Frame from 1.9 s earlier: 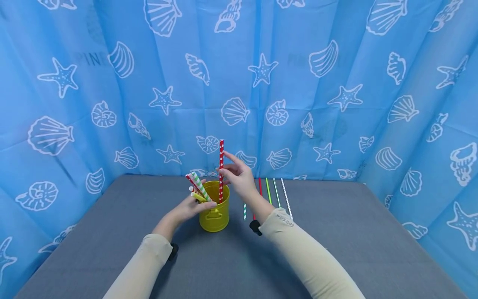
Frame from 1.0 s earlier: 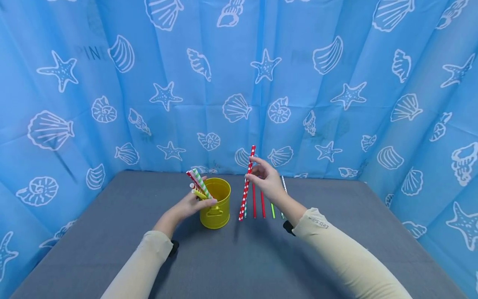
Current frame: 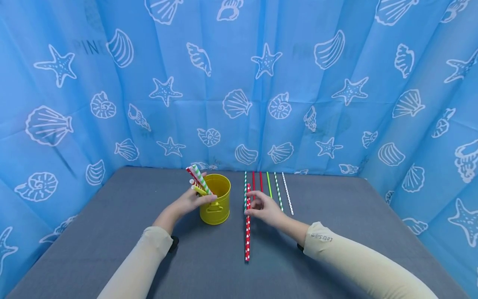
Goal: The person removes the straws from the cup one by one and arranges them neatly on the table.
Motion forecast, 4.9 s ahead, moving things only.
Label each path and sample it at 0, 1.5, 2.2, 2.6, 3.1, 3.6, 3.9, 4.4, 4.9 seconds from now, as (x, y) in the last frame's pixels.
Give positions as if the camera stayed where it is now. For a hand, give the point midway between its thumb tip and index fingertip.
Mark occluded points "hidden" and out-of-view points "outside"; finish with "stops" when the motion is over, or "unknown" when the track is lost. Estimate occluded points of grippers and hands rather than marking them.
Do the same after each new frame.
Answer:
thick red straw with white spots: (248, 223) (247, 252) stops
right hand: (251, 204) (247, 234) (248, 235) (249, 237) (250, 237) (241, 201) (228, 183) (205, 187) (207, 193)

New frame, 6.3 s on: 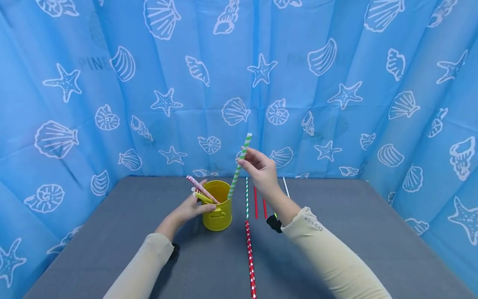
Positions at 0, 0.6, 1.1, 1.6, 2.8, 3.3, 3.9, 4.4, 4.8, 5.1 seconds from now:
thick green and white striped straw: (239, 166) (265, 183) (282, 196) (283, 218) (266, 255) (265, 261) stops
right hand: (245, 156) (269, 163) (286, 174) (283, 195) (263, 231) (265, 236) (266, 245) (265, 243) (266, 233) (254, 214)

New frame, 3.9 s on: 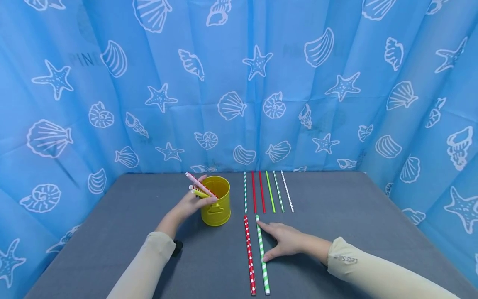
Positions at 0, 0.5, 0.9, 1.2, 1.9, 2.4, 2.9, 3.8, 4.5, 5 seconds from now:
thick yellow straw: (200, 194) (200, 194) (200, 194) (200, 194) (200, 194) (200, 194) (199, 194) (217, 183) (249, 169) (258, 189)
right hand: (264, 240) (263, 238) (264, 228) (252, 210) (214, 191) (203, 194) (203, 196) (220, 176) (258, 146) (261, 165)

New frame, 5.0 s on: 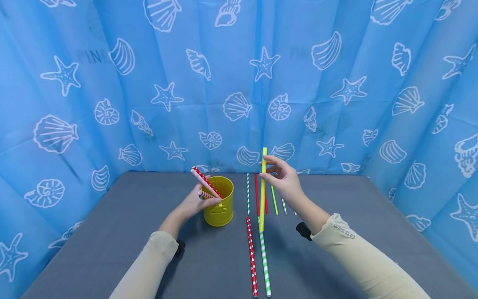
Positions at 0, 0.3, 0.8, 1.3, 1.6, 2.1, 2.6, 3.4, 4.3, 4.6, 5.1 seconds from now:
thick yellow straw: (263, 190) (267, 202) (274, 224) (278, 246) (277, 253) stops
right hand: (266, 166) (269, 179) (274, 201) (275, 223) (272, 231) (274, 233) (275, 239) (275, 236) (233, 195) (219, 193) (209, 194)

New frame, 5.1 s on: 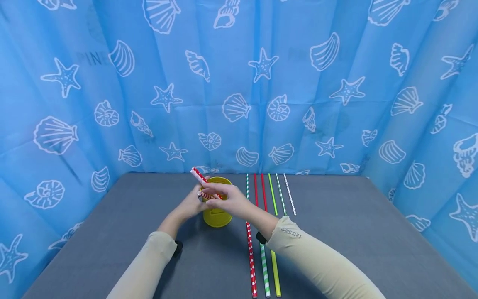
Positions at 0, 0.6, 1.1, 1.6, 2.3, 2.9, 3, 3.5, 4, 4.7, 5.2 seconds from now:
thick red and white striped straw: (209, 196) (212, 193) (226, 189) (241, 180) (273, 192) (283, 228) (285, 235) (284, 248) (286, 255) stops
right hand: (208, 194) (214, 194) (231, 182) (260, 165) (286, 165) (282, 200) (282, 205) (282, 220) (281, 229) stops

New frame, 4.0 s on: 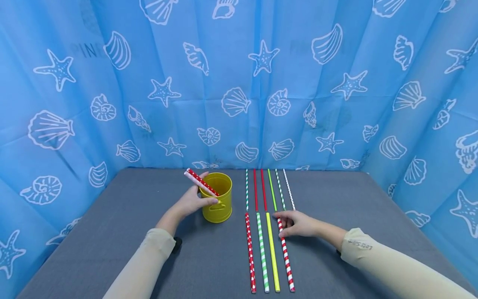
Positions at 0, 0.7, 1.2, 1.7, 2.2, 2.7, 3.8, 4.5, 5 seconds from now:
right hand: (280, 225) (279, 225) (279, 224) (280, 222) (275, 200) (248, 185) (212, 179) (206, 187) (209, 184)

